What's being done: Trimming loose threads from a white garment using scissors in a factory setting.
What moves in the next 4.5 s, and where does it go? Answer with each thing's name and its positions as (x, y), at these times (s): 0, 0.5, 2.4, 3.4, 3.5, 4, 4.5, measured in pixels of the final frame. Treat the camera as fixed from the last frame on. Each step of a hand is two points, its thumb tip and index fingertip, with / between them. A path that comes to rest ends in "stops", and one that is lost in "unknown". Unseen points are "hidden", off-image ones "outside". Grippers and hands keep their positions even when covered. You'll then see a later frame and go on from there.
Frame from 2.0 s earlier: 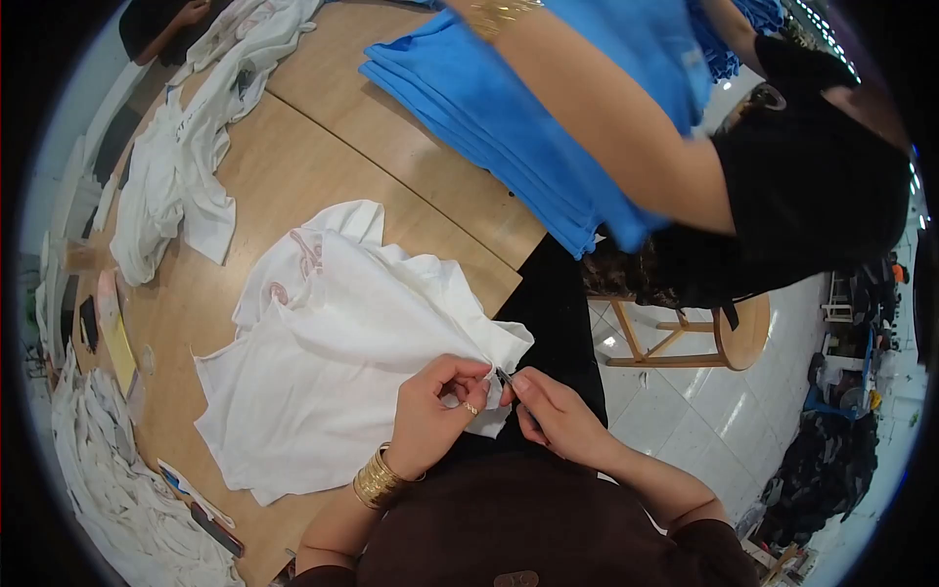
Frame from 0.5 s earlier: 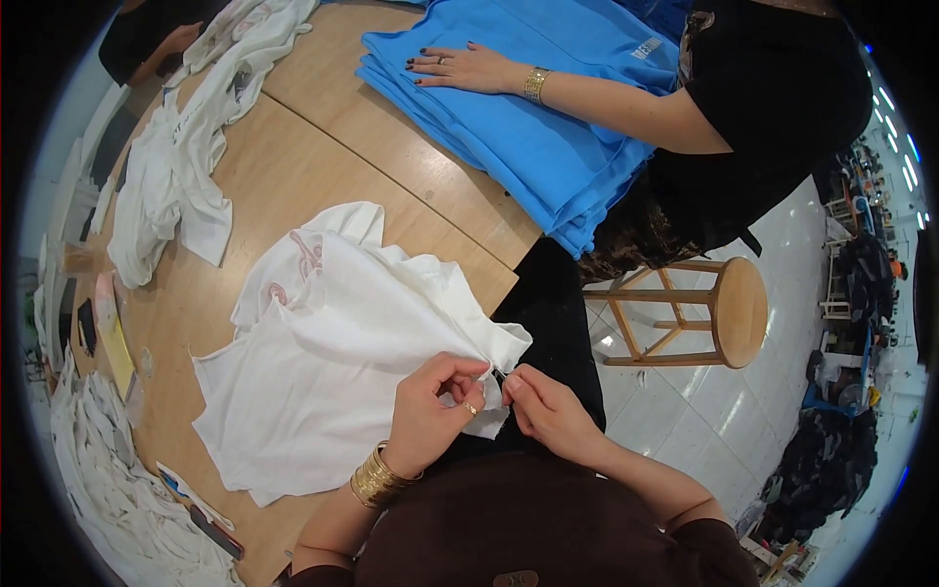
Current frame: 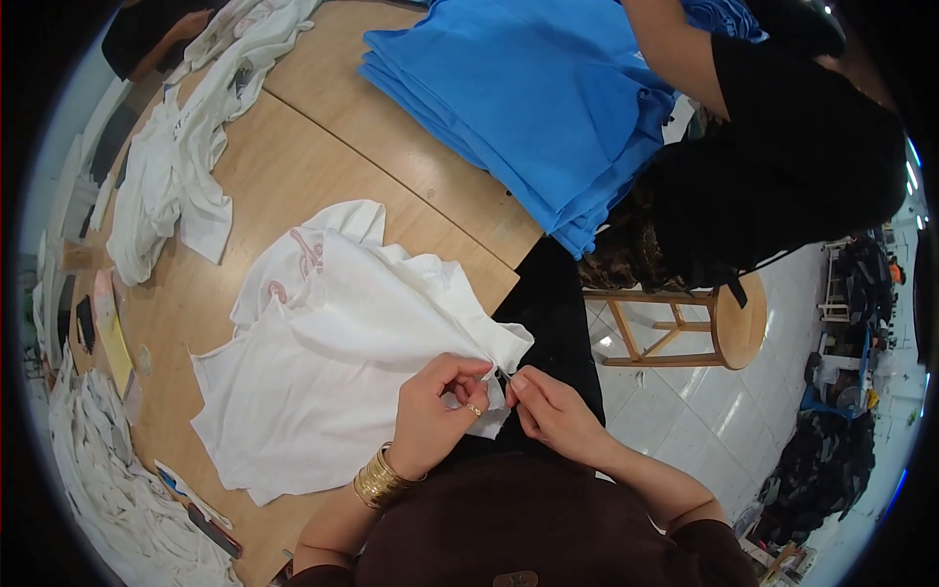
white shirt with pink print: (352, 360) hidden hidden (327, 361) (318, 366) (308, 369) (305, 371)
blue-handled thread snips: (506, 380) (506, 379) (518, 392) (539, 346) (547, 343) (520, 348) (514, 339)
right hand: (518, 378)/(513, 404) (516, 377)/(510, 404) (526, 374)/(512, 395) (523, 351)/(532, 342) (519, 341)/(532, 325) (480, 370)/(505, 357) (474, 362)/(494, 341)

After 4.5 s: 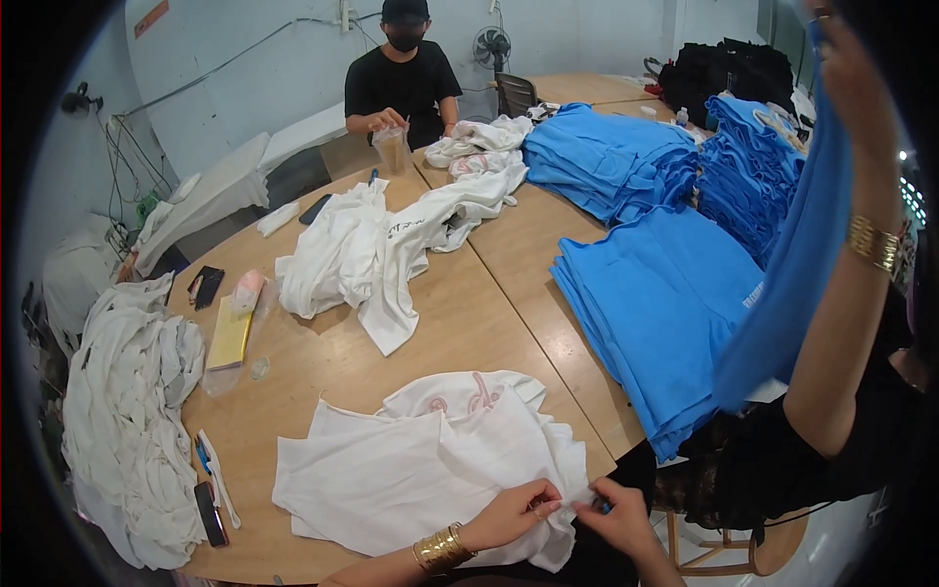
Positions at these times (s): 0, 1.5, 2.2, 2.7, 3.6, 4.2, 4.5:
white shirt with pink print: (434, 470) (466, 471) (485, 470) stops
blue-handled thread snips: (602, 503) (600, 532) (594, 535) (591, 535) (606, 510) (613, 507) (596, 516)
left hand: (557, 506)/(556, 503) (574, 512)/(573, 506) stops
right hand: (568, 511)/(586, 502) (612, 516)/(584, 526) (607, 519)/(581, 539) (602, 519)/(577, 536) (589, 509)/(592, 507) (595, 504)/(605, 495) (599, 523)/(589, 525)

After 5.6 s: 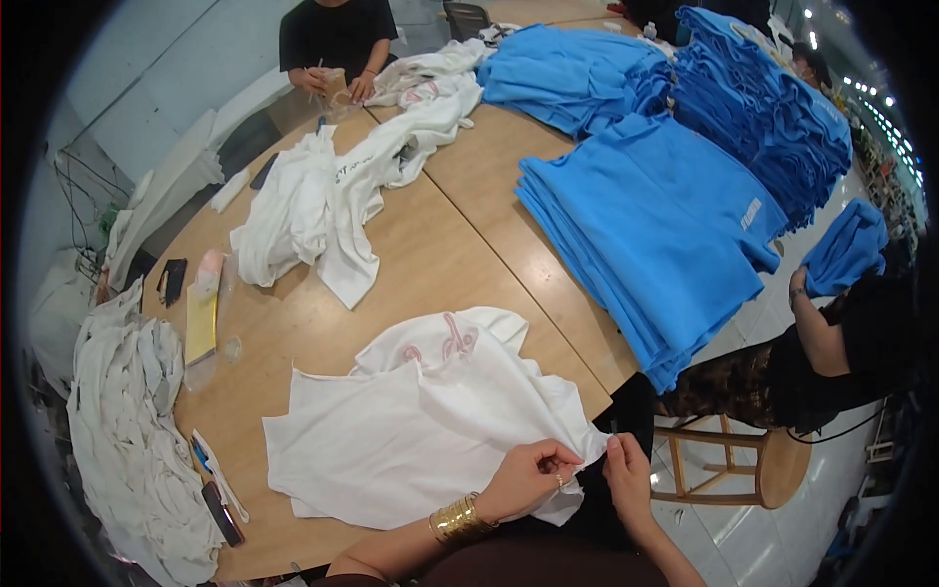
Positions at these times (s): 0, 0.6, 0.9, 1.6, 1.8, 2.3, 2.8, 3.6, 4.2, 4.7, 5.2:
white shirt with pink print: (433, 429) (431, 428) (434, 427) (459, 423) stops
blue-handled thread snips: (615, 439) (593, 456) (621, 442) (589, 468) (589, 467) (581, 460) stops
left hand: (571, 469)/(574, 461) (559, 450)/(550, 445) (561, 447)/(560, 444) (565, 457)/(561, 452) (565, 458)/(564, 451) (566, 459)/(571, 449) stops
right hand: (600, 445)/(596, 457) (568, 447)/(582, 450) (593, 435)/(599, 433) (582, 477)/(581, 487) (582, 475)/(581, 485) (593, 456)/(573, 476) (593, 450)/(577, 472) (597, 462)/(579, 485) (598, 462)/(581, 485) unknown

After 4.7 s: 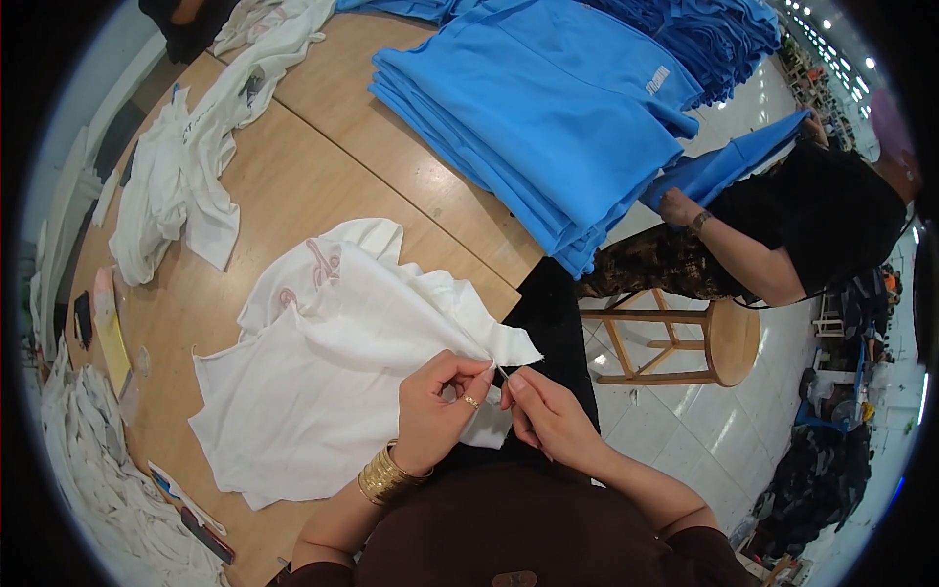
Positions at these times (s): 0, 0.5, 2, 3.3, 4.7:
blue-handled thread snips: (506, 376) (505, 375) (538, 351) (501, 372) (516, 377)

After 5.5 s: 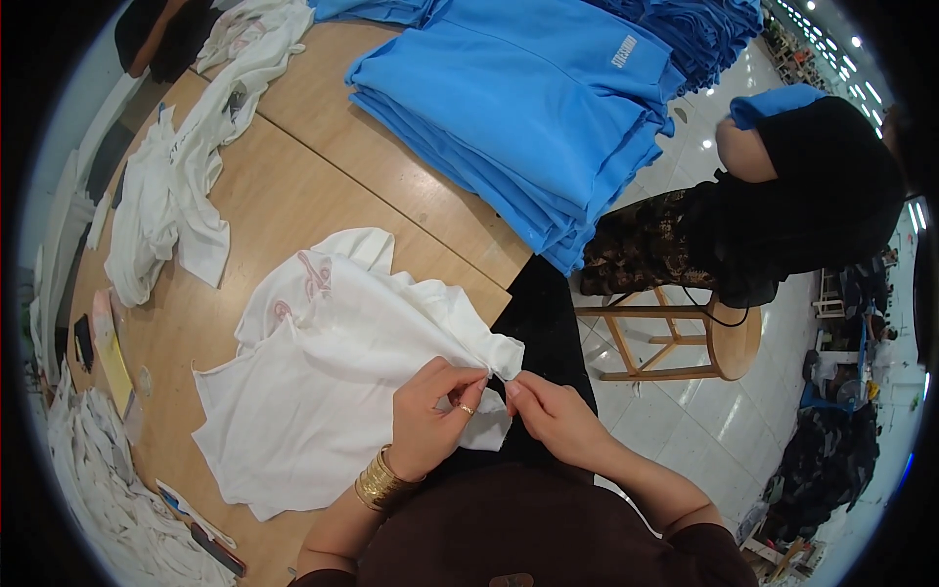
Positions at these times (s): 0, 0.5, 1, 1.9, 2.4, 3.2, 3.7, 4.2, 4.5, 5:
blue-handled thread snips: (505, 382) (507, 377) (500, 379) (499, 382) (498, 381) (501, 386) (536, 362) (535, 358) (535, 364) (545, 352)
left hand: (482, 385)/(482, 373) (470, 384)/(472, 372) (475, 386)/(476, 372) (471, 390)/(474, 375) (474, 392)/(478, 379) (474, 395)/(479, 382) (473, 395)/(477, 385) (454, 391)/(455, 380) (476, 382)/(469, 371) (472, 386)/(473, 379)
right hand: (510, 389)/(516, 405) (512, 384)/(518, 405) (512, 379)/(514, 413) (512, 382)/(515, 415) (508, 381)/(516, 413) (513, 382)/(520, 418) (516, 363)/(518, 373) (509, 371)/(521, 352) (510, 377)/(519, 359) (525, 362)/(535, 350)

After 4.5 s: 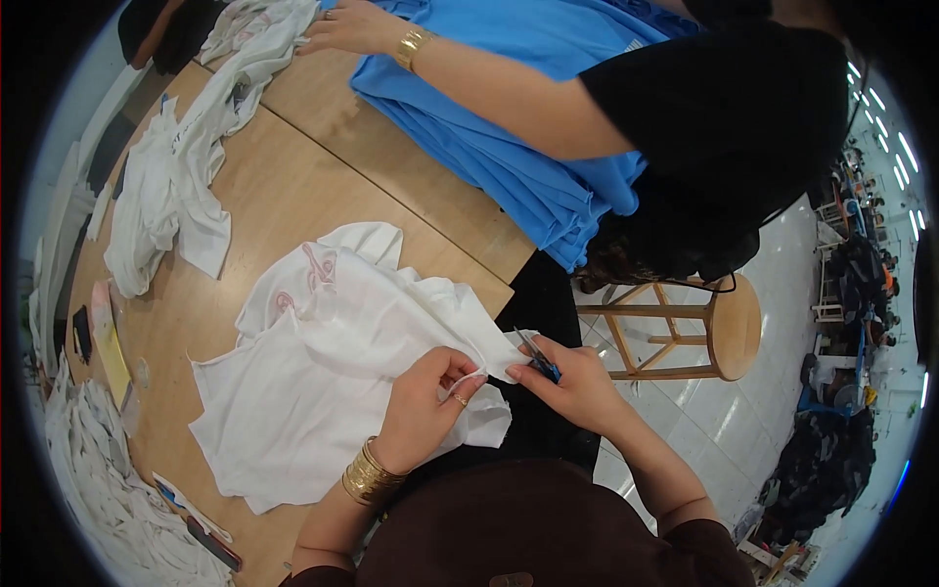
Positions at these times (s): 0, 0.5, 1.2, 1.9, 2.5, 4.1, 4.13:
blue-handled thread snips: (538, 360) (549, 348) (514, 385) (527, 394) (516, 398) (542, 352) (542, 352)
right hand: (514, 372)/(522, 354) (529, 358)/(539, 346) (510, 398)/(519, 404) (533, 365)/(517, 401) (521, 380)/(514, 415) (508, 373)/(524, 349) (509, 373)/(524, 349)

